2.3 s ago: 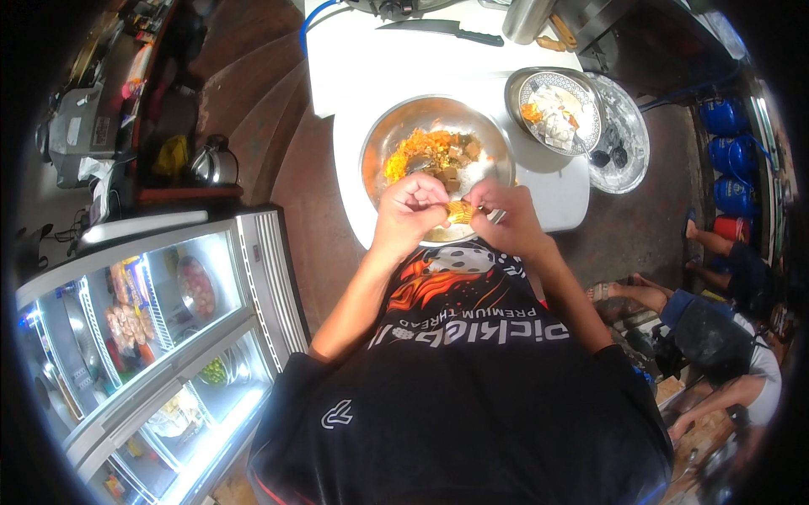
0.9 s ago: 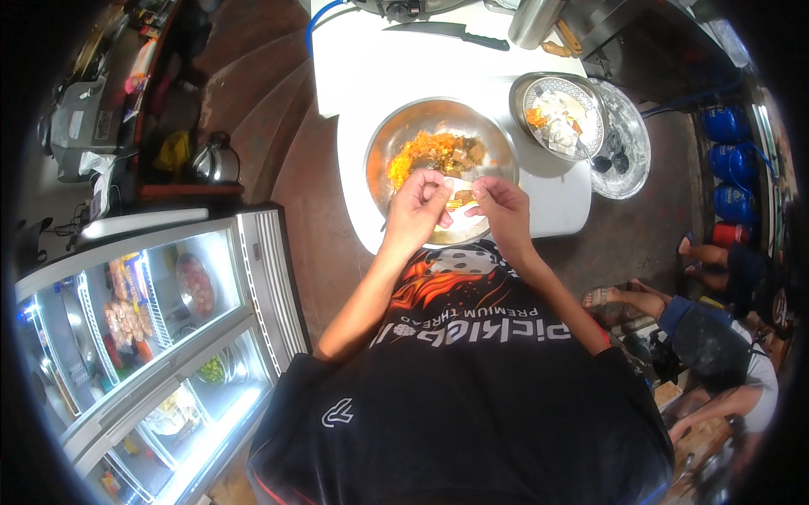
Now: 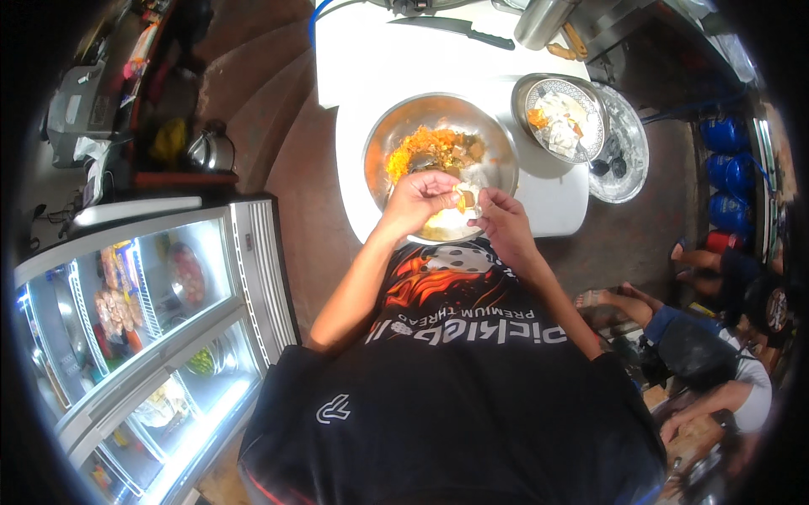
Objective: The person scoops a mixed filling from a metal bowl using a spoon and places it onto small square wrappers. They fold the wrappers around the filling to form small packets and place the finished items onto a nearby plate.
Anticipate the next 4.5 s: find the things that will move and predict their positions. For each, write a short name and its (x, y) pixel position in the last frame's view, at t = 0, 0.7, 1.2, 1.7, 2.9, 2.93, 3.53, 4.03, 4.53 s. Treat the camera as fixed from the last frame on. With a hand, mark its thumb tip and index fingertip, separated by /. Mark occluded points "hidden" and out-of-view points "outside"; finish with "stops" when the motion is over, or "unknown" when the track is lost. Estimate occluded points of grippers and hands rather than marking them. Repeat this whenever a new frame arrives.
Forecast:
metal spoon: (421, 163) (409, 169) (457, 180) (445, 178) (446, 175) (451, 176) (452, 185) (440, 183) (419, 173)
gold foil bouillon cube wrapper: (466, 198) (488, 173) (485, 172) (482, 171) (485, 167) (486, 167) (482, 175) (485, 173) (565, 134)
left hand: (457, 197)/(460, 184) (398, 193)/(392, 177) (436, 209)/(430, 203) (421, 204)/(416, 198) (423, 206)/(419, 203) (424, 207)/(420, 203) (423, 210)/(417, 205) (420, 208)/(416, 205) (404, 198)/(396, 193)
right hand: (484, 194)/(475, 196) (500, 172)/(496, 175) (492, 163)/(487, 167) (492, 168)/(486, 171) (501, 166)/(492, 168) (501, 166)/(491, 167) (493, 172)/(484, 176) (499, 170)/(490, 174) (576, 131)/(573, 135)

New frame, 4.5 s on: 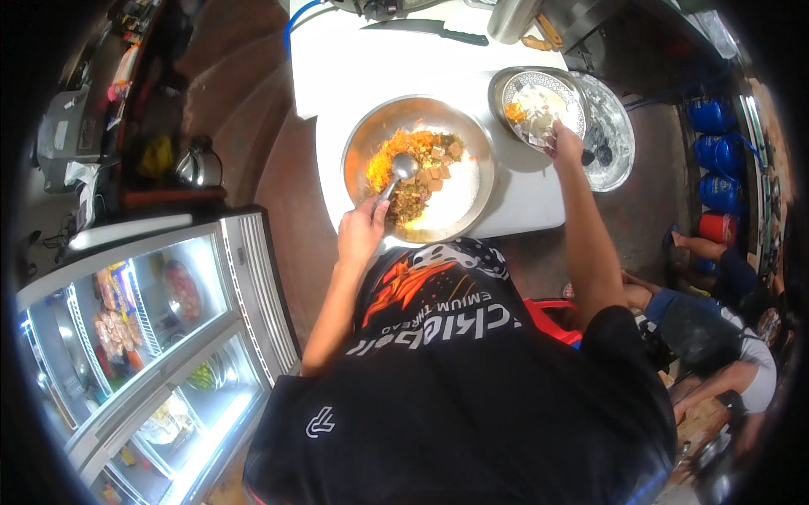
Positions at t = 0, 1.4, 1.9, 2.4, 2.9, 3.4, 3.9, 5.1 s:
gold foil bouillon cube wrapper: hidden (499, 188) (517, 184) (464, 206) (457, 210) (449, 219) (443, 203) (435, 172)
left hand: (384, 203)/(376, 199) (379, 200)/(368, 184) (401, 201)/(395, 190) (451, 217)/(453, 196) (447, 212)/(451, 195) (441, 222)/(446, 202) (429, 207)/(431, 198) (433, 182)/(428, 177)
right hand: (554, 121)/(551, 125) (496, 195)/(500, 188) (511, 190)/(516, 184) (468, 208)/(472, 200) (459, 217)/(463, 198) (454, 222)/(451, 208) (447, 212)/(448, 194) (449, 170)/(441, 170)

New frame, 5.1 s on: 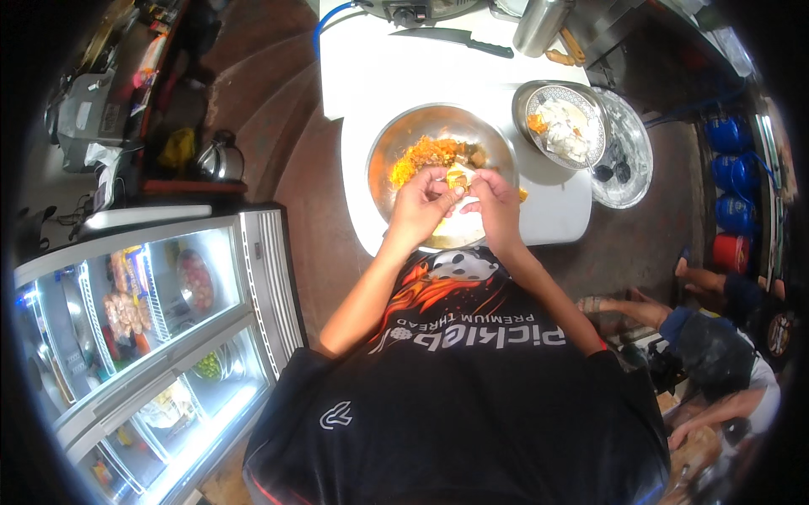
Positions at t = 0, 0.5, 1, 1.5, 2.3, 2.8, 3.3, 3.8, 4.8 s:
metal spoon: (425, 169) (425, 169) (425, 169) (425, 169) (436, 176) (427, 186) (444, 191) (447, 184) (441, 185)
gold foil bouillon cube wrapper: (459, 179) (457, 189) (458, 223) (458, 202) (492, 179) (483, 182) (477, 186) (483, 183) (479, 190)
left hand: (457, 188)/(452, 183) (448, 194)/(453, 197) (446, 222)/(447, 229) (447, 203)/(459, 202) (419, 201)/(423, 184) (412, 204)/(417, 195) (425, 210)/(430, 201) (427, 206)/(430, 196) (419, 203)/(423, 193)
right hand: (473, 178)/(465, 177) (472, 191)/(469, 183) (467, 202)/(467, 196) (465, 191)/(459, 194) (493, 171)/(492, 178) (481, 174)/(482, 183) (482, 174)/(482, 183) (486, 174)/(487, 181) (486, 179)/(490, 185)

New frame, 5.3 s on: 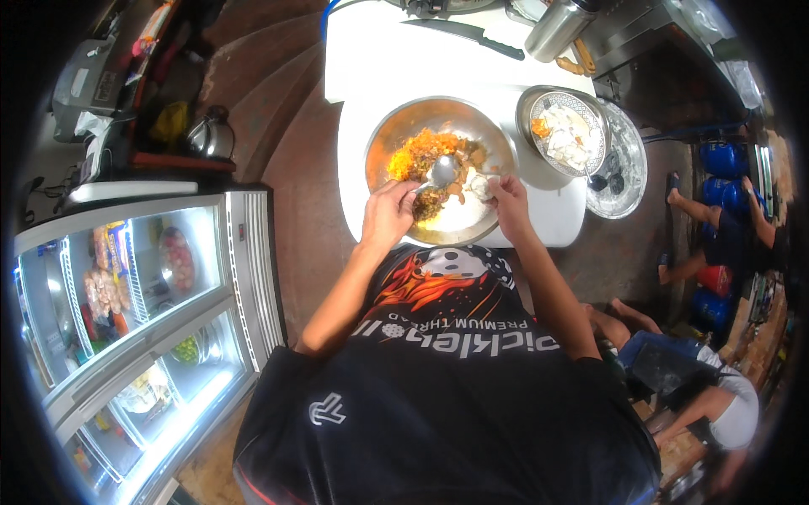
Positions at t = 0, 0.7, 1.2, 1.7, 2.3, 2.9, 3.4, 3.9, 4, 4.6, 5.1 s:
metal spoon: (435, 178) (449, 188) (439, 185) (448, 176) (426, 175) (425, 181) (414, 151) (402, 164) stops
gold foil bouillon cube wrapper: (480, 187) (483, 179) (482, 173) (476, 188) (529, 153) (561, 141) hidden hidden hidden hidden hidden
gold foil bouillon cube wrapper: (519, 195) (519, 195) (519, 195) (519, 195) (519, 195) (518, 198) (537, 195) (465, 184) (461, 186) (465, 201) (465, 199)
left hand: (415, 196)/(419, 186) (423, 202)/(426, 192) (418, 200)/(421, 192) (423, 193)/(426, 185) (405, 193)/(406, 185) (402, 200)/(402, 185) (390, 168)/(394, 159) (462, 191)/(462, 174) (462, 192)/(462, 175) (454, 204)/(459, 187) (449, 199)/(450, 185)
right hand: (492, 177)/(497, 184) (497, 177)/(497, 182) (497, 175)/(501, 179) (493, 179)/(498, 186) (550, 154)/(547, 156) (523, 194)/(531, 183) (530, 193)/(536, 192) (474, 187)/(469, 175) (472, 189)/(467, 177) (466, 202)/(469, 195) (475, 192)/(469, 184)

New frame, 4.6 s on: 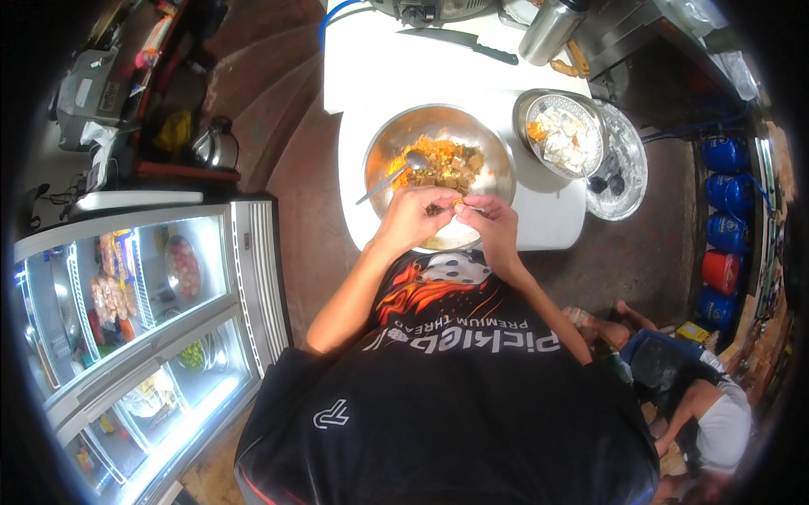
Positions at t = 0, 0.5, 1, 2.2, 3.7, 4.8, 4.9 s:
right hand: (461, 208)/(465, 202) (471, 199)/(465, 191) (458, 209)/(461, 193) (470, 200)/(475, 189) (473, 201)/(477, 189) (477, 203)/(476, 204) (477, 202)/(475, 203)

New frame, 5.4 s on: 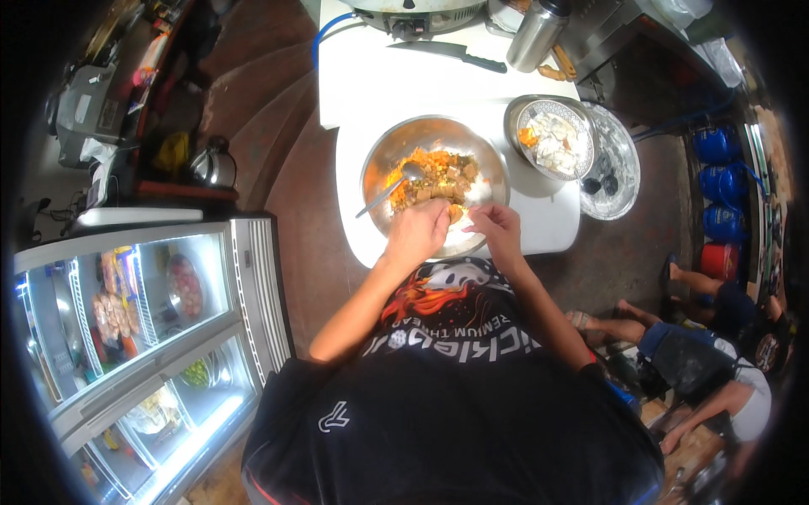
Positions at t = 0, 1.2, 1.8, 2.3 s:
gold foil bouillon cube wrapper: (459, 215) (460, 206) (481, 202) (556, 152)
left hand: (445, 211)/(447, 206) (448, 219)/(447, 209) (436, 199)/(432, 198) (425, 207)/(427, 196)
right hand: (474, 211)/(475, 216) (472, 194)/(467, 196) (490, 192)/(487, 196) (552, 161)/(550, 159)

